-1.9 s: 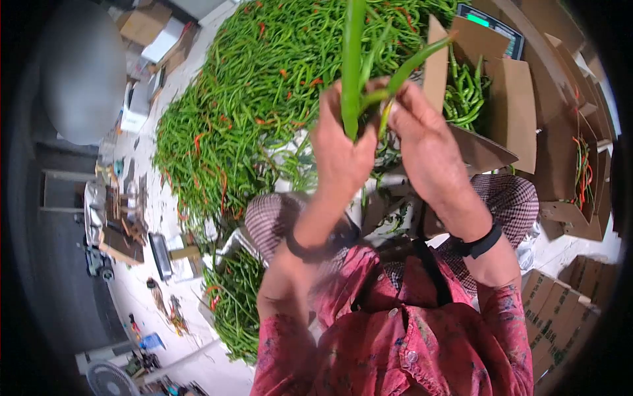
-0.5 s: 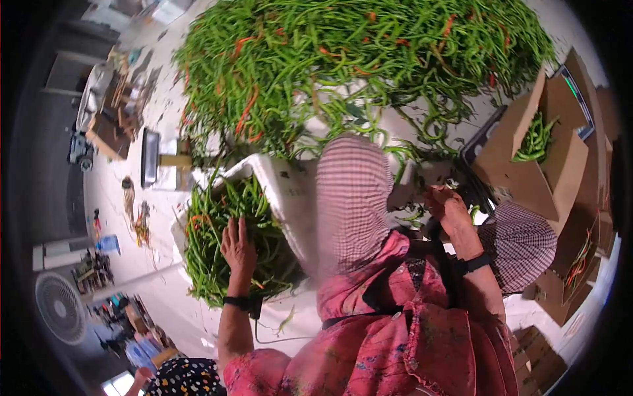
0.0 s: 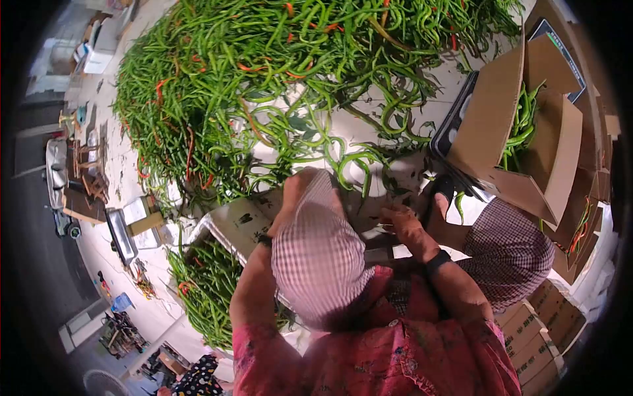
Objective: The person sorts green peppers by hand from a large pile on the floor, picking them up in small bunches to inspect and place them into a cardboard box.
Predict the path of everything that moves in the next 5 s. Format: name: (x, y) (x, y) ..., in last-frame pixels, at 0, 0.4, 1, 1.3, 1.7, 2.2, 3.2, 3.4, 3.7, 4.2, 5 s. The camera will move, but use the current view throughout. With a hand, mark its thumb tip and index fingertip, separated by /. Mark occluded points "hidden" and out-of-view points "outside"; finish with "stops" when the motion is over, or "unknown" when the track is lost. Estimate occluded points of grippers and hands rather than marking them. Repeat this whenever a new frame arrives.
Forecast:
wavy green pepper: hidden (366, 166) (371, 167) (406, 166) (443, 161) (484, 220) (482, 239) (485, 260) (504, 264) (455, 271) (429, 243)
hooked green pepper: (348, 161) (348, 161) (358, 155) (342, 132) (290, 64) (368, 99) (471, 227) (480, 249) (494, 261) (419, 300) (465, 211)
curved light green pepper: hidden hidden hidden (362, 133) (338, 53) (479, 144) (477, 216) (465, 224) (217, 262) hidden hidden
left hand: (316, 180)/(313, 175) (333, 158)/(322, 156) (349, 164)/(344, 153) (346, 149)/(345, 146) (326, 87)/(322, 68) (451, 221)/(430, 143) (437, 294)/(440, 277) (435, 296)/(442, 281) (223, 300)/(216, 285) (458, 299)/(461, 280) (440, 251)/(440, 236)
right hand: (382, 207)/(379, 207) (367, 182)/(374, 178) (374, 177)/(372, 173) (410, 157)/(397, 157) (451, 167)/(438, 158) (481, 241)/(475, 213) (486, 277)/(464, 235) (497, 286)/(473, 230) (508, 302)/(489, 252) (444, 319)/(456, 274) (486, 224)/(472, 216)

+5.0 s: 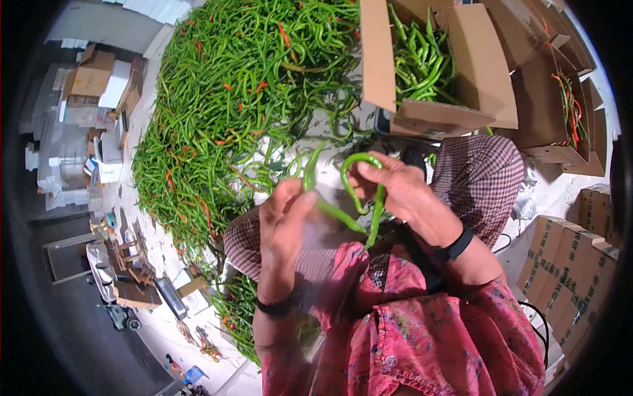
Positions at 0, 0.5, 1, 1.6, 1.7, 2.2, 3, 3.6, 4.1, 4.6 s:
wavy green pepper: (316, 196) (347, 164) outside hidden hidden hidden hidden hidden hidden hidden
hooked green pepper: (370, 163) (363, 188) outside hidden hidden hidden hidden hidden hidden hidden
long green pepper: hidden (466, 91) (455, 82) (445, 76) (444, 80) (494, 28) (420, 45) (420, 45) hidden hidden
pair of long green peppers: hidden hidden hidden hidden hidden (445, 58) (438, 93) (433, 110) (460, 65) (450, 55)
left hand: (308, 195)/(311, 186) (339, 174)/(334, 167) (342, 135)/(345, 137) (376, 150)/(379, 147) (375, 149)/(377, 147) unknown
right hand: (361, 161)/(350, 162) (342, 202)/(342, 196) (486, 7)/(470, 7) (461, 96)/(452, 84) (466, 94)/(459, 89) (498, 32)/(484, 41) (434, 108)/(419, 106) (443, 124)/(429, 114) (498, 88)/(480, 93) (466, 96)/(453, 74)

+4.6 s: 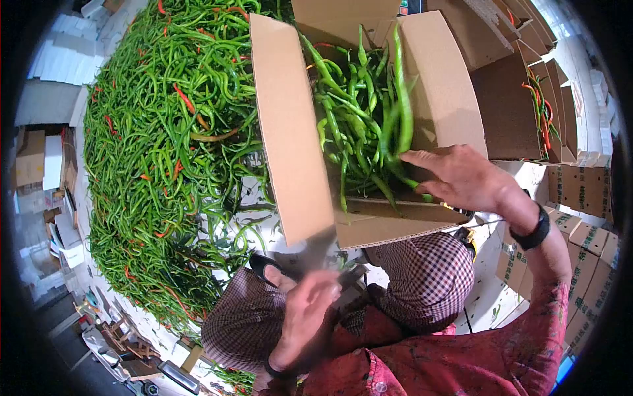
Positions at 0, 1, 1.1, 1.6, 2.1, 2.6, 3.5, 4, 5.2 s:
pair of long green peppers: (401, 119) (373, 128) (349, 147) hidden hidden hidden hidden hidden hidden
pointed green pepper: (322, 71) (322, 71) (322, 71) (322, 71) (321, 42) (340, 10) (358, 12) (351, 104) hidden
right hand: (425, 186)/(407, 152) (378, 117)/(378, 131) (365, 125)/(372, 111) (341, 101)/(345, 92) (317, 56)/(321, 45) (325, 31)/(331, 21) (401, 72)/(380, 56) (378, 150)/(358, 136) (329, 102)/(345, 105)

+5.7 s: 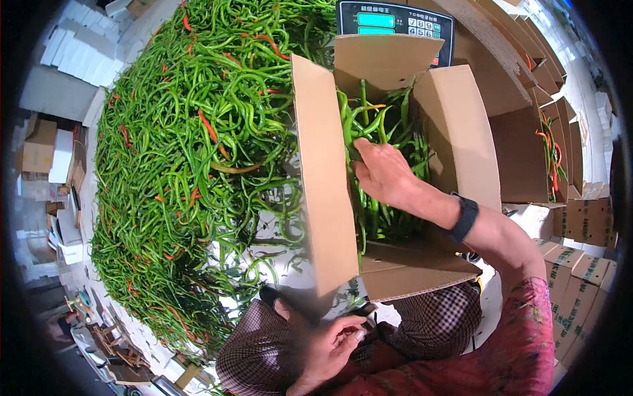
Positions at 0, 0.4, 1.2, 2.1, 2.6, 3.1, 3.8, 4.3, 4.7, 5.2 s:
curved green pepper with orange tip: (350, 124) (344, 167) (355, 175) (294, 311) hidden hidden hidden hidden hidden hidden
left hand: (362, 335)/(362, 321) (361, 332)/(362, 319) (357, 330)/(358, 319) (248, 326)/(264, 301) (315, 330)/(315, 314) (252, 389)/(251, 371) (187, 329)/(187, 328) (179, 312)/(178, 320) (184, 309)/(175, 315) (187, 313)/(180, 317)
right hand: (364, 168)/(367, 158) (393, 227)/(384, 205) (396, 222)/(390, 210) (392, 327)/(370, 311) (360, 140)/(360, 130) (401, 191)/(384, 183) (232, 394)/(254, 383) (266, 341)/(274, 338) (257, 331)/(264, 330) (246, 330)/(255, 328)

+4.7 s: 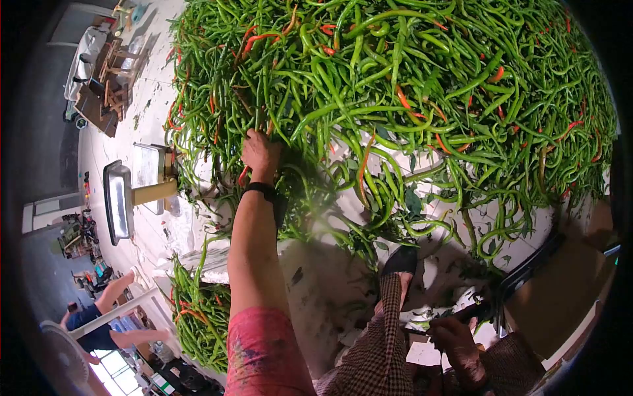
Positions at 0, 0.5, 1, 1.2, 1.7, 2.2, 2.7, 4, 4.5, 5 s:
large bunch of green and orange peppers: (265, 129) (285, 138) (440, 209) (522, 239) hidden outside (506, 395) outside outside (503, 394)
curved green pepper: hidden hidden hidden hidden (531, 380) (515, 382) (512, 388) hidden hidden hidden
long green pepper with red tip: hidden hidden hidden hidden hidden hidden (542, 367) outside (515, 394) outside
left hand: (279, 144)/(255, 135) (288, 159)/(271, 152) (452, 251)/(446, 182) (522, 270)/(527, 213) unknown
right hand: (439, 329)/(433, 328) (457, 332)/(449, 329) (463, 363)/(457, 355) (462, 377)/(457, 369) outside unknown

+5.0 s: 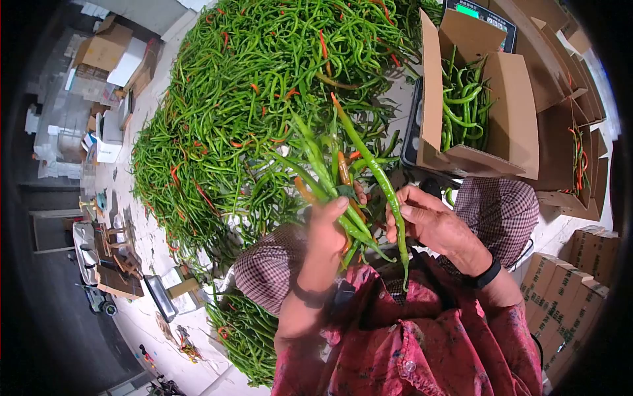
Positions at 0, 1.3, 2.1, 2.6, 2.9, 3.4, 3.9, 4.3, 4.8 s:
large bunch of green and orange peppers: (331, 193) (342, 192) (306, 190) (298, 194) (290, 204) (317, 197) (328, 198) (322, 195) (325, 187)
long green pepper with red tip: (378, 173) (383, 175) (443, 144) (210, 343) (307, 187) (326, 220) (382, 188) (412, 185) (484, 150)
thin green pepper: (335, 148) (368, 180) (429, 178) (229, 355) (226, 350) hidden hidden hidden hidden
long green pepper with brownish tip: hidden hidden hidden hidden (272, 183) (309, 158) (346, 176) (360, 168) (429, 132)
left hand: (343, 200)/(343, 178) (353, 195)/(345, 179) (305, 182)/(310, 173) (319, 197)/(314, 187) (311, 209)/(310, 193) (342, 205)/(330, 189) (337, 200)/(326, 180) (334, 201)/(320, 179) (333, 200)/(327, 176)
right hand: (403, 207)/(396, 212) (381, 208)/(382, 204) (436, 182)/(418, 177) (234, 361)/(237, 350) (320, 228)/(312, 222) (352, 235)/(365, 223) (385, 228)/(379, 222) (408, 227)/(402, 220) (469, 209)/(463, 200)

